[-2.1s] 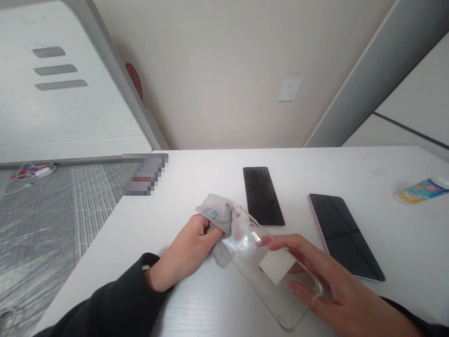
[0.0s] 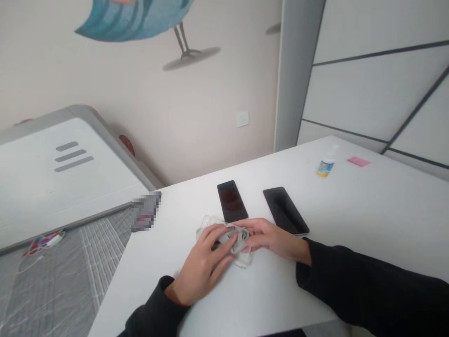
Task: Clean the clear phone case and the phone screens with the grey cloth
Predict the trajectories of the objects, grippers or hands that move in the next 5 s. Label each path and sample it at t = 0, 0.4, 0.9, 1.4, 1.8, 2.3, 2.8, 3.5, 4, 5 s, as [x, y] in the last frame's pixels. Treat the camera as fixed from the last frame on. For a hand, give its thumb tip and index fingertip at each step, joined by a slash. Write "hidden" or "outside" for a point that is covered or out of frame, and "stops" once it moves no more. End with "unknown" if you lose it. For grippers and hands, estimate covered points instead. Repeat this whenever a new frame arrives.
clear phone case: [226, 242] [237, 254] [230, 244] [231, 247] [228, 247] [228, 256] [232, 245] [228, 259] [229, 264] [241, 268]
grey cleaning cloth: [235, 241] [216, 247] [235, 240] [236, 237] [241, 251] [188, 250] hidden hidden hidden hidden
lavender-backed phone: [286, 210] [286, 210] [286, 210] [286, 210] [286, 210] [286, 210] [281, 211] [296, 240] [248, 268] [239, 267]
left hand: [233, 257]/[239, 239] [207, 262]/[220, 245] [248, 294]/[243, 249] [243, 308]/[240, 251] [239, 308]/[239, 252] [186, 274]/[188, 256] [209, 266]/[204, 225] [217, 265]/[216, 225] [220, 276]/[221, 228] [218, 269]/[221, 226]
right hand: [243, 249]/[224, 231] [254, 263]/[227, 251] [252, 264]/[229, 252] [245, 263]/[232, 256] [243, 263]/[226, 254] [249, 261]/[227, 241] [276, 226]/[280, 193] [305, 233]/[280, 224] [273, 278]/[241, 267] [273, 279]/[251, 258]

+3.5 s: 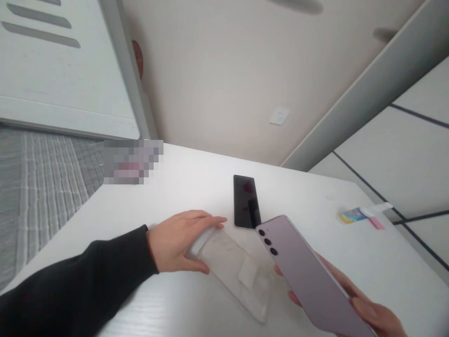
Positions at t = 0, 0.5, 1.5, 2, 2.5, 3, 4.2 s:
clear phone case: [233, 271] [230, 277] [239, 282] [234, 284] [228, 272] hidden hidden
grey cleaning cloth: hidden hidden hidden hidden hidden [175, 232] [232, 249]
lavender-backed phone: [312, 279] [244, 284] [239, 282] [234, 284] [229, 272] [221, 268] [201, 253]
left hand: [213, 269]/[227, 222] [214, 285]/[230, 227] [213, 274]/[231, 225] [206, 265]/[231, 218] [198, 258]/[212, 206] [164, 248]/[166, 233] [192, 287]/[182, 244]
right hand: [335, 282]/[293, 250] [273, 309]/[238, 281] [271, 308]/[255, 276] [267, 324]/[236, 257] [233, 304]/[236, 246] [219, 297]/[220, 257] [225, 276]/[226, 270]

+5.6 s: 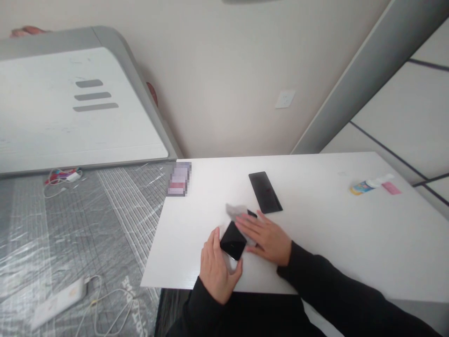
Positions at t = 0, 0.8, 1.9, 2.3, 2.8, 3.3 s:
grey cleaning cloth: [241, 221] [243, 212] [247, 214] [245, 214] [231, 236] [243, 211]
lavender-backed phone: [236, 237] [237, 235] [236, 233] [235, 230] [233, 228] [231, 219]
left hand: [234, 255]/[217, 231] [234, 254]/[217, 231] [238, 252]/[215, 228] [236, 251]/[215, 228] [230, 248]/[211, 224] [230, 237]/[223, 225]
right hand: [240, 264]/[230, 233] [241, 267]/[231, 231] [246, 228]/[236, 215] [237, 244]/[225, 230] [236, 244]/[226, 235] [233, 235]/[228, 224]

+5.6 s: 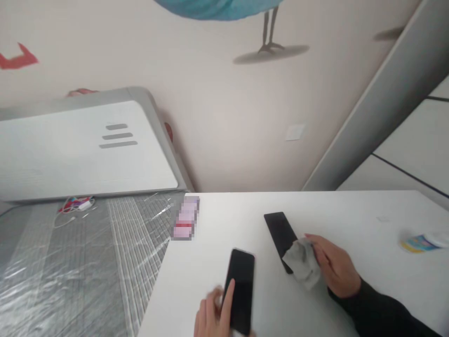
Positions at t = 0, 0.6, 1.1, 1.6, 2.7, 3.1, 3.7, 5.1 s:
grey cleaning cloth: [303, 262] [286, 262] [260, 263] [259, 244] [270, 252] [273, 251] [341, 316] [330, 272]
lavender-backed phone: [239, 290] [252, 246] [237, 244] stops
black phone: [283, 239] [278, 254] [267, 249] [270, 248] [264, 248] stops
left hand: [240, 321]/[234, 278] [289, 297]/[276, 247] [263, 270]/[256, 244] [279, 303]/[258, 230] [277, 300]/[255, 220] [277, 258]/[265, 237] [312, 290]/[301, 274] [323, 314]/[319, 302]
right hand: [308, 251]/[291, 245] [294, 271]/[282, 260] [271, 274]/[258, 261] [267, 258]/[255, 249] [276, 276]/[261, 260] [285, 239]/[273, 254] [351, 281]/[345, 290] [382, 314]/[369, 306]

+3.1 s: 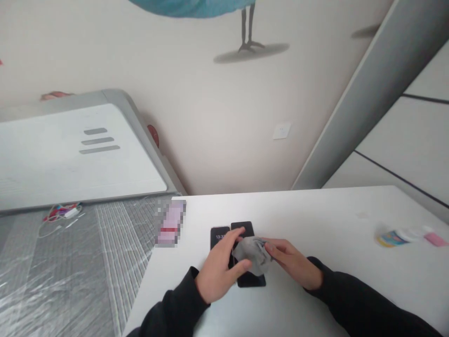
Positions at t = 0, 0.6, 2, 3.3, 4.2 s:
grey cleaning cloth: [253, 255] [309, 317] [305, 272] [300, 275] [300, 275]
small spray bottle with colourful label: [397, 237] [397, 237] hidden [424, 238] [371, 283]
left hand: [255, 263]/[247, 240] [284, 294]/[277, 277] [297, 315]/[296, 302] [242, 261]/[250, 241] [271, 305]/[283, 282]
right hand: [263, 243]/[254, 257] [319, 284]/[317, 290] [351, 311]/[342, 302] [390, 230]/[423, 218] [339, 270]/[321, 244]

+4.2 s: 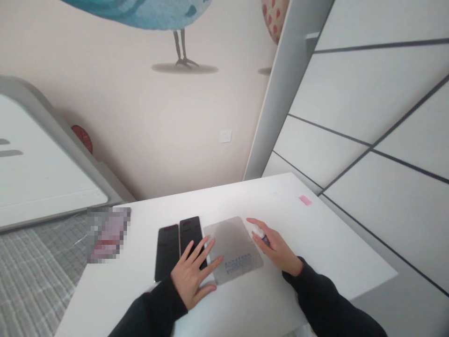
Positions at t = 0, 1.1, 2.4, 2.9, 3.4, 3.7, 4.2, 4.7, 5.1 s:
grey cleaning cloth: [233, 249] [233, 249] [233, 249] [233, 250] [268, 226] [218, 273] [214, 280] [212, 278] [216, 268]
black phone: [193, 243] [193, 243] [193, 243] [192, 249] [211, 283] [208, 286] [219, 262] [220, 257] [197, 301]
small spray bottle with colourful label: [262, 235] [255, 237] [291, 210] stops
left hand: [214, 284]/[222, 260] [212, 281]/[218, 262] [187, 252]/[186, 232] [208, 289]/[211, 268] [213, 319]/[190, 275] [211, 319]/[187, 273] [207, 314]/[190, 274] stops
right hand: [254, 235]/[245, 221] [252, 235]/[246, 229] [287, 223]/[294, 223] [227, 229]/[229, 226] [281, 228]/[285, 236] [220, 304]/[220, 295] outside/[193, 280] outside/[193, 276] [200, 333]/[191, 276]

